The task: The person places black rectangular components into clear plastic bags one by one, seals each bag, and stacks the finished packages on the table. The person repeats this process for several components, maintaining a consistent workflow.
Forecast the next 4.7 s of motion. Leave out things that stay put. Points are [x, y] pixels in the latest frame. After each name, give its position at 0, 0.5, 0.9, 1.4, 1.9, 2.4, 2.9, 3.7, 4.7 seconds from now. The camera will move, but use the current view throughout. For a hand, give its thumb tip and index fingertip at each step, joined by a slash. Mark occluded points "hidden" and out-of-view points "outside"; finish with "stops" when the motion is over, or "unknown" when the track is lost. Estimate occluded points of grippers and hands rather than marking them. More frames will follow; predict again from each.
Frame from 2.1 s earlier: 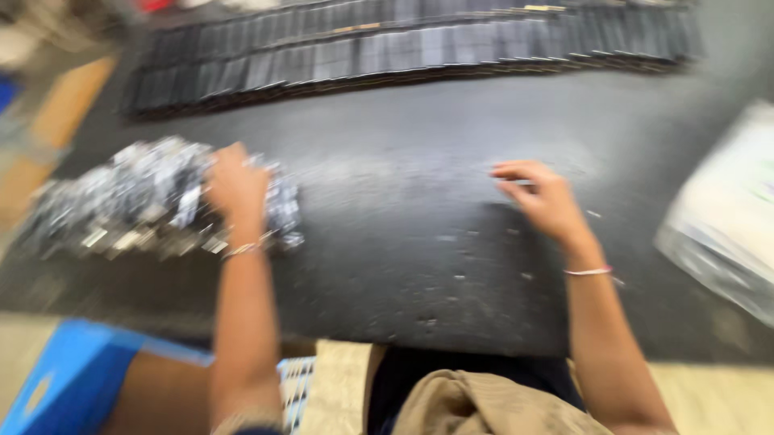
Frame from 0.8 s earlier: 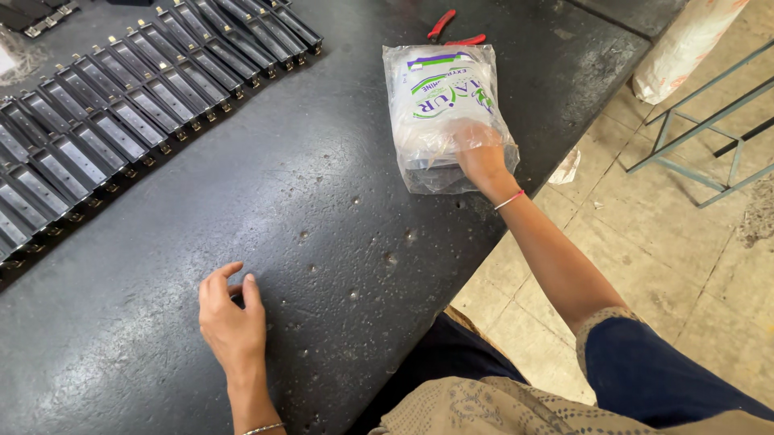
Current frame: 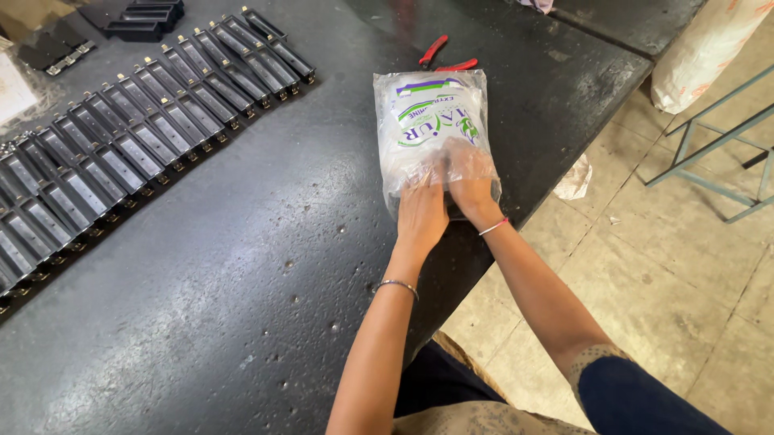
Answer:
small clear plastic bag: hidden hidden hidden [428, 187] [420, 242] [274, 335] [280, 318] [285, 316] [286, 319]
left hand: [441, 196]/[440, 150] [440, 189]/[440, 150] [449, 186]/[442, 150] [455, 183]/[458, 157] [390, 233]/[386, 227] [204, 273]/[202, 261] [221, 277]/[218, 273] [227, 269]/[238, 278] [228, 268]/[236, 270]
right hand: [444, 153]/[447, 143] [443, 153]/[447, 152] [446, 159]/[449, 154] [458, 200]/[460, 193] [412, 208]/[402, 208] [239, 273]/[237, 262] [253, 259]/[254, 256] [250, 250]/[266, 260] [252, 261]/[251, 260]

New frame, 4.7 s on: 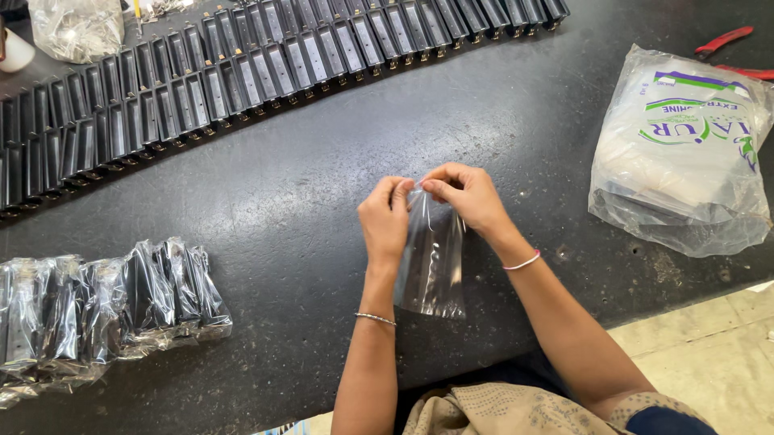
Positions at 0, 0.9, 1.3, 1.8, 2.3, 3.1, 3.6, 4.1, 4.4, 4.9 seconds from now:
small clear plastic bag: [431, 251] [440, 249] [427, 259] [421, 241] [422, 255] [431, 123] [416, 179] [419, 162] [404, 158] [371, 155]
left hand: [406, 181]/[409, 186] [411, 177]/[416, 187] [381, 172]/[395, 180] [373, 169]/[383, 186] [444, 195]/[459, 198] [397, 184]/[365, 158] [383, 178]/[379, 169] [398, 186]/[398, 183] [391, 190]/[393, 188] [395, 194]/[390, 185]
right hand: [427, 184]/[425, 183] [434, 174]/[431, 183] [438, 174]/[433, 188] [455, 173]/[446, 190] [447, 255]/[418, 234] [399, 148]/[389, 95] [388, 171]/[383, 139] [397, 166]/[400, 135] [394, 159]/[401, 138] [345, 184]/[356, 128]

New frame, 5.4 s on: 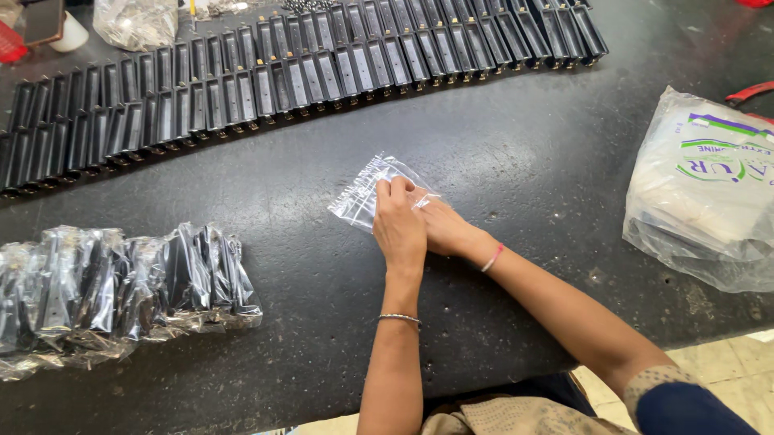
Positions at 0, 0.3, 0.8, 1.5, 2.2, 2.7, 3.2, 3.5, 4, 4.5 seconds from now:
small clear plastic bag: [377, 193] [387, 185] [390, 193] [397, 193] [363, 189] [365, 171] [372, 176] [377, 181] [414, 189] [418, 188]
black rectangular component: [431, 57] [431, 57] [431, 57] [431, 57] [431, 57] [441, 46] [478, 139] [490, 186] [444, 194] [421, 187]
left hand: [407, 201]/[407, 187] [409, 202]/[408, 189] [407, 209]/[417, 184] [408, 212]/[420, 188] [391, 190]/[390, 165] [394, 175]/[401, 151] [411, 178]/[410, 162] [418, 176]/[415, 163] [458, 192]/[457, 173] [469, 197]/[474, 174]
right hand: [396, 227]/[389, 208] [447, 221]/[434, 211] [442, 209]/[445, 197] [457, 217]/[457, 207] [430, 113]/[424, 89] [416, 83]/[424, 58] [487, 153]/[499, 155] [522, 174]/[526, 183] [475, 195]/[472, 203] [460, 213]/[455, 214]

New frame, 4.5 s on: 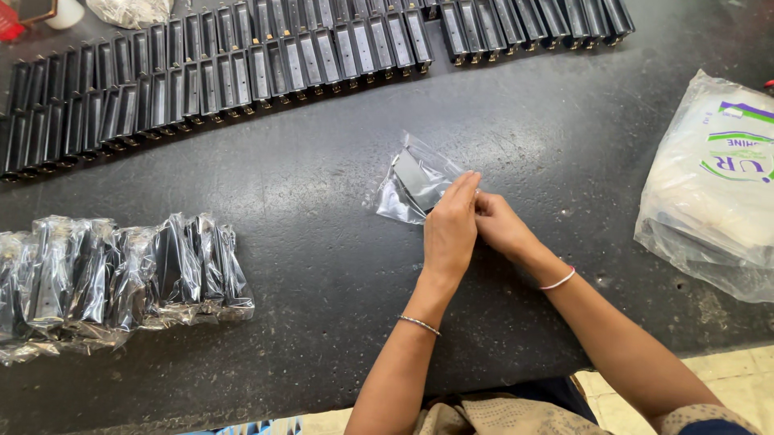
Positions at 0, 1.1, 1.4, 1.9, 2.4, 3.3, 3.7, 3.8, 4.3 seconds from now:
small clear plastic bag: [415, 184] [439, 200] [430, 199] [460, 232] [463, 233] [453, 232] [453, 235] [453, 236] [449, 222]
black rectangular component: [418, 181] [430, 202] [429, 209] [459, 236] [460, 240] [453, 233] [455, 231] [458, 229] [458, 216]
left hand: [467, 196]/[473, 172] [422, 195]/[430, 189] [423, 197]/[419, 196] [426, 190]/[400, 187] [432, 203]/[416, 204] [421, 179]/[403, 181] [432, 176]/[427, 180] stops
right hand: [458, 209]/[454, 210] [495, 185]/[483, 182] [502, 180]/[489, 178] [509, 175]/[496, 173] [502, 180]/[491, 177] [494, 185]/[484, 183] [487, 187]/[478, 184] [481, 187]/[476, 181] [470, 195]/[459, 182]

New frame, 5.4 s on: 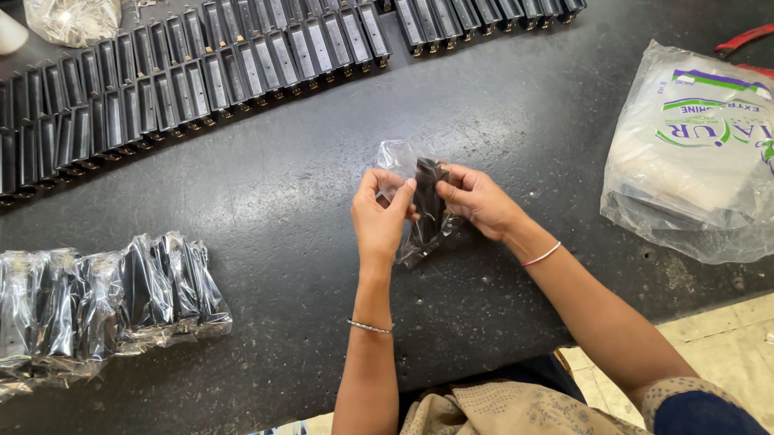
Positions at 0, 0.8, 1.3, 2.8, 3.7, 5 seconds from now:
small clear plastic bag: [417, 205] [420, 214] [413, 206] [437, 195] [445, 190] [450, 193]
black rectangular component: [427, 203] [424, 219] [414, 210] [436, 199] [442, 194] [447, 196]
left hand: [412, 181]/[403, 183] [424, 183]/[399, 169] [419, 177]/[416, 169] [442, 190]/[425, 167] [434, 193]/[442, 171] [451, 191]/[444, 168]
right hand: [440, 183]/[425, 176] [440, 194]/[423, 194] [447, 176]/[442, 155] [456, 172]/[441, 157] [461, 184]/[440, 164] [457, 172]/[447, 164]

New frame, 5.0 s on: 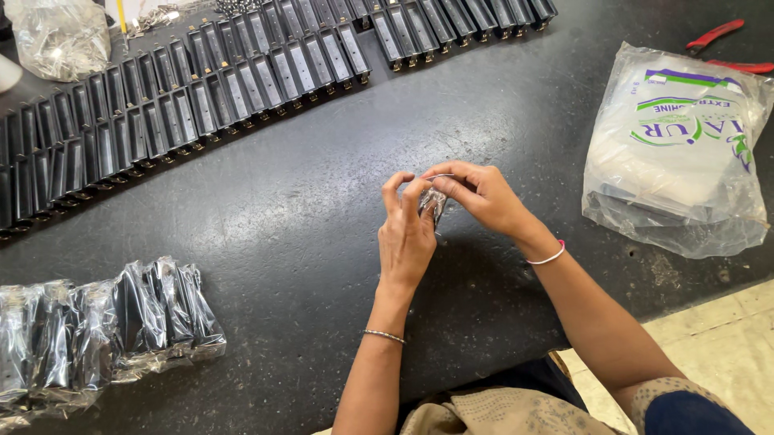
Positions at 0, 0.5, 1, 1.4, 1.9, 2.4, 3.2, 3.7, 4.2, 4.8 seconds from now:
small clear plastic bag: [432, 205] [433, 205] [435, 205] [434, 207] [430, 209] [422, 192] [116, 302] [129, 316] hidden hidden
black rectangular component: [429, 208] [430, 209] [431, 209] [432, 211] [428, 213] [422, 196] [119, 304] [132, 318] hidden hidden
left hand: [433, 203]/[424, 182] [428, 200]/[427, 182] [433, 202]/[431, 184] [436, 204]/[412, 181] [432, 204]/[404, 183] [424, 191]/[398, 175] [115, 262]/[81, 263] [162, 272]/[116, 248] [261, 257]/[229, 239] [440, 234]/[437, 210]
right hand: [438, 184]/[428, 177] [440, 187]/[437, 178] [445, 186]/[439, 179] [442, 187]/[435, 181] [449, 190]/[425, 182] [434, 189]/[421, 170] [430, 199]/[419, 185] [437, 193]/[427, 183] [516, 247]/[503, 238] [658, 187]/[666, 163]

